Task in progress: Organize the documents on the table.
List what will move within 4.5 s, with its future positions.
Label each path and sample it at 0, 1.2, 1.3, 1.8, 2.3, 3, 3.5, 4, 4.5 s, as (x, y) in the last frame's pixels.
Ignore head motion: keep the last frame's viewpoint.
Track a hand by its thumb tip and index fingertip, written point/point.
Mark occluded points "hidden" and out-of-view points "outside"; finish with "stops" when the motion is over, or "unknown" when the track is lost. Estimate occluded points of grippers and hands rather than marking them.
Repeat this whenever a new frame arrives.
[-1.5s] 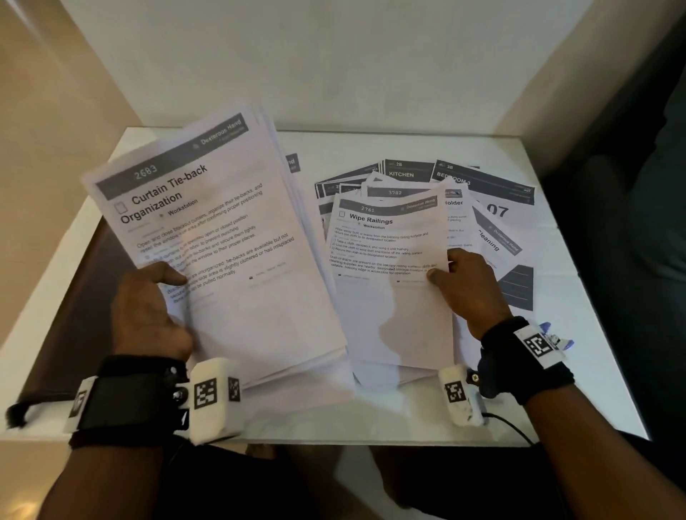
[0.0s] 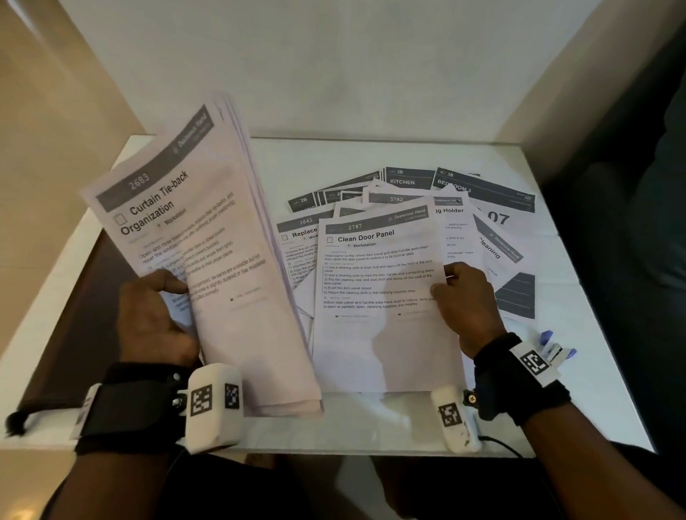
stack of papers headed Curtain Tie-back Organization: (209, 261) (301, 295) (303, 288) (309, 274) (325, 227) (344, 242) (341, 259) (235, 208) (210, 217)
Wipe Railings sheet: hidden (409, 296) (415, 289) (393, 259) hidden hidden hidden hidden hidden
Place Eggs into Egg Holder sheet: (459, 241) (459, 241) (459, 241) (459, 241) (459, 241) (459, 241) (459, 241) (459, 241) (429, 274)
left hand: (185, 281)/(183, 275) (249, 283)/(261, 268) (252, 281)/(263, 265) (255, 276)/(266, 263) (270, 246)/(250, 215) (289, 274)/(249, 243) (306, 290)/(283, 255) (209, 244)/(200, 232) (196, 249)/(183, 244)
right hand: (439, 284)/(430, 270) (402, 294)/(441, 283) (417, 287)/(434, 277) (385, 280)/(371, 266) (394, 287)/(395, 260) (377, 285)/(383, 278) (376, 307)/(380, 294) (434, 254)/(443, 266) (480, 275)/(496, 268)

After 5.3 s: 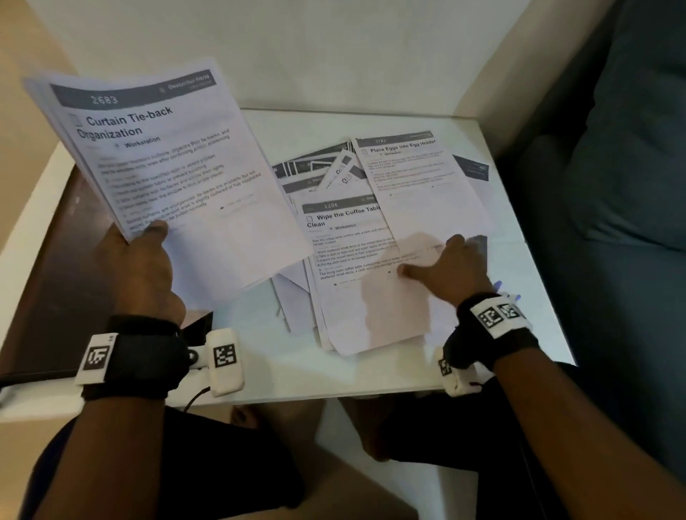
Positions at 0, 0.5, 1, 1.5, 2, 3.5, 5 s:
stack of papers headed Curtain Tie-back Organization: (177, 191) (160, 189) (161, 187) (165, 188) (165, 186) (154, 182) (171, 185)
Place Eggs into Egg Holder sheet: (420, 193) (429, 180) (447, 172) (454, 179) (425, 192) (434, 178) (434, 178)
Wipe the Coffee Table Clean sheet: (364, 273) (380, 261) (399, 243) (404, 239) (380, 238) (415, 225) (415, 225)
left hand: (166, 214)/(150, 203) (147, 214)/(130, 202) (148, 213)/(132, 206) (148, 208)/(135, 202) (148, 211)/(130, 198) (137, 211)/(121, 192) (144, 210)/(130, 199)
right hand: (401, 267)/(452, 247) (437, 253)/(439, 256) (449, 239)/(490, 226) (446, 230)/(442, 216) (385, 256)/(409, 218) (333, 304)/(339, 245) (346, 303)/(349, 293)

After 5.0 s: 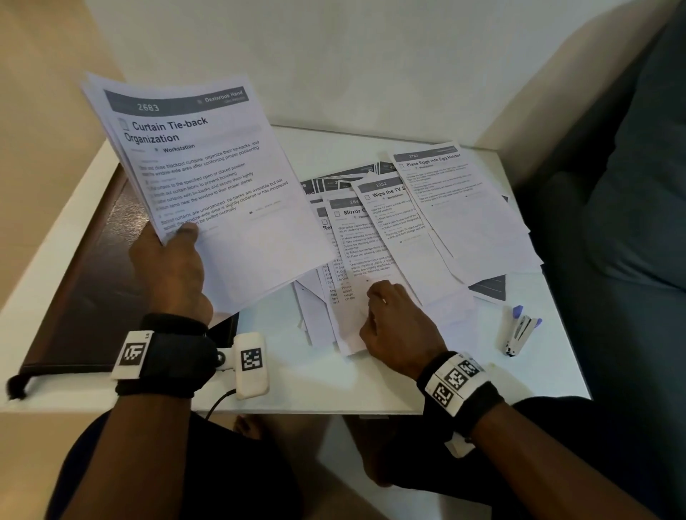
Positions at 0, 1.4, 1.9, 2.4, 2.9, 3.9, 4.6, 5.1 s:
stack of papers headed Curtain Tie-back Organization: (218, 195) (220, 197) (290, 212) (295, 209) (310, 200) (229, 183) (205, 185) (211, 187)
Mirror Cleaning sheet: (370, 268) (330, 286) (391, 217) (389, 203) (399, 202) hidden hidden hidden
left hand: (191, 217)/(180, 206) (195, 218)/(184, 210) (252, 229)/(244, 208) (260, 230)/(252, 207) (273, 228)/(262, 202) (214, 226)/(194, 213) (200, 226)/(184, 220) (205, 226)/(189, 222)
right hand: (369, 321)/(371, 311) (386, 315)/(374, 296) (401, 263)/(397, 243) (392, 258)/(385, 237) (399, 237)/(379, 232) (373, 280)/(376, 273) (348, 361)/(361, 320) (346, 351)/(353, 344)

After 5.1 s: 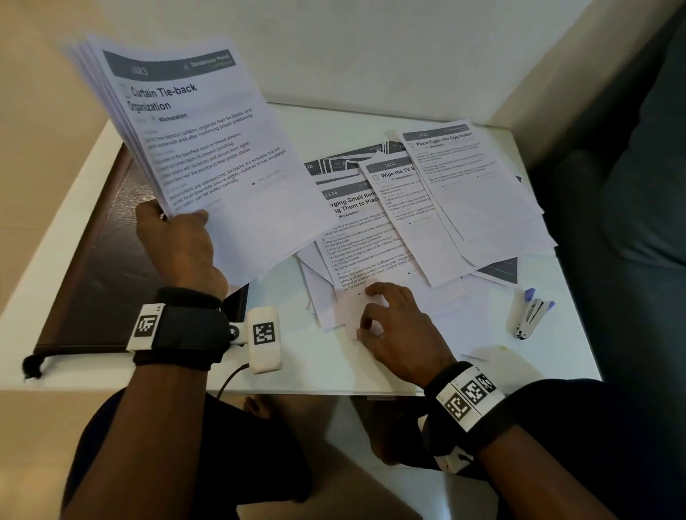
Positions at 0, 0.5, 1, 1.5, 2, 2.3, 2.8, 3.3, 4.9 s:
stack of papers headed Curtain Tie-back Organization: (217, 166) (200, 163) (213, 165) (318, 202) (338, 217) (298, 197) (185, 157) (197, 160) hidden
Charging Small Items sheet: (370, 257) (335, 289) (348, 294) (419, 189) hidden hidden hidden hidden hidden
Charging Small Items sheet: hidden (395, 237) (395, 237) (395, 237) (395, 237) (395, 237) (395, 237) (368, 258) (382, 232)
left hand: (212, 207)/(196, 203) (194, 199)/(176, 187) (205, 207)/(184, 194) (281, 239)/(272, 207) (293, 243)/(289, 216) (259, 229)/(252, 200) (172, 201)/(146, 188) (188, 206)/(166, 185) unknown
right hand: (355, 333)/(362, 327) (355, 303)/(367, 298) (381, 293)/(395, 277) (424, 241)/(414, 225) (398, 251)/(382, 236) (408, 239)/(386, 244) (349, 340)/(361, 318) (348, 333)/(356, 331) (432, 253)/(422, 241)

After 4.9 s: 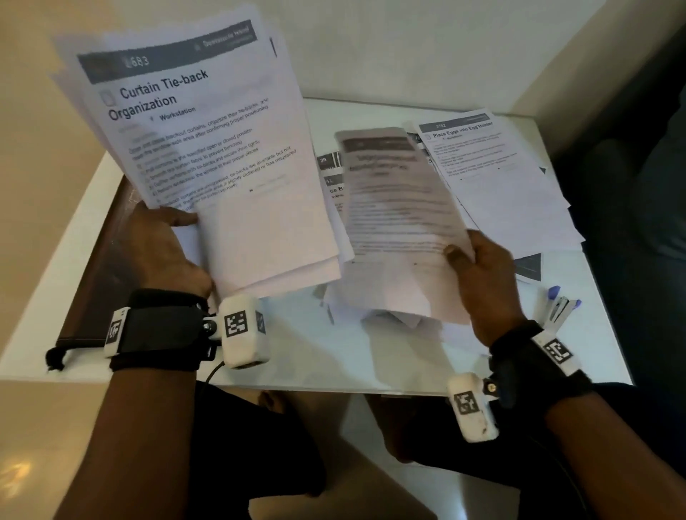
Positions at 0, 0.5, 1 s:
stack of papers headed Curtain Tie-back Organization: hidden (318, 206) (317, 244)
Charging Small Items sheet: (399, 227) (434, 229) (417, 244)
right hand: (450, 249)/(441, 237) (406, 250)/(394, 234) (394, 265)/(378, 251)

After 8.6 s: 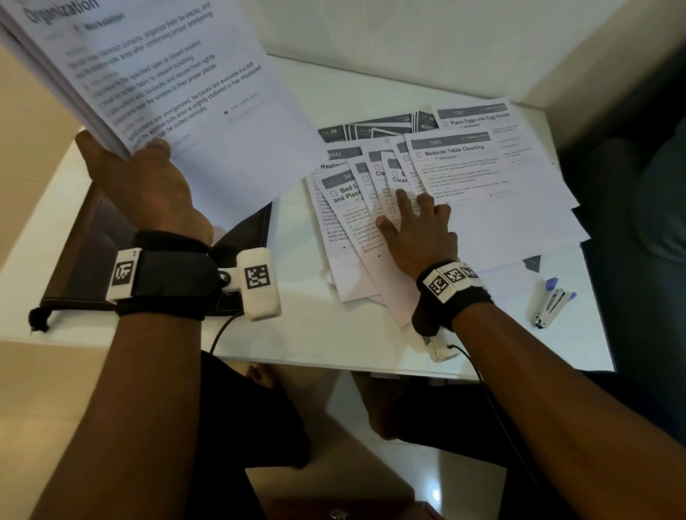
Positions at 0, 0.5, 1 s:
right hand: (386, 218)/(403, 191) (389, 216)/(408, 192) (359, 217)/(395, 186)

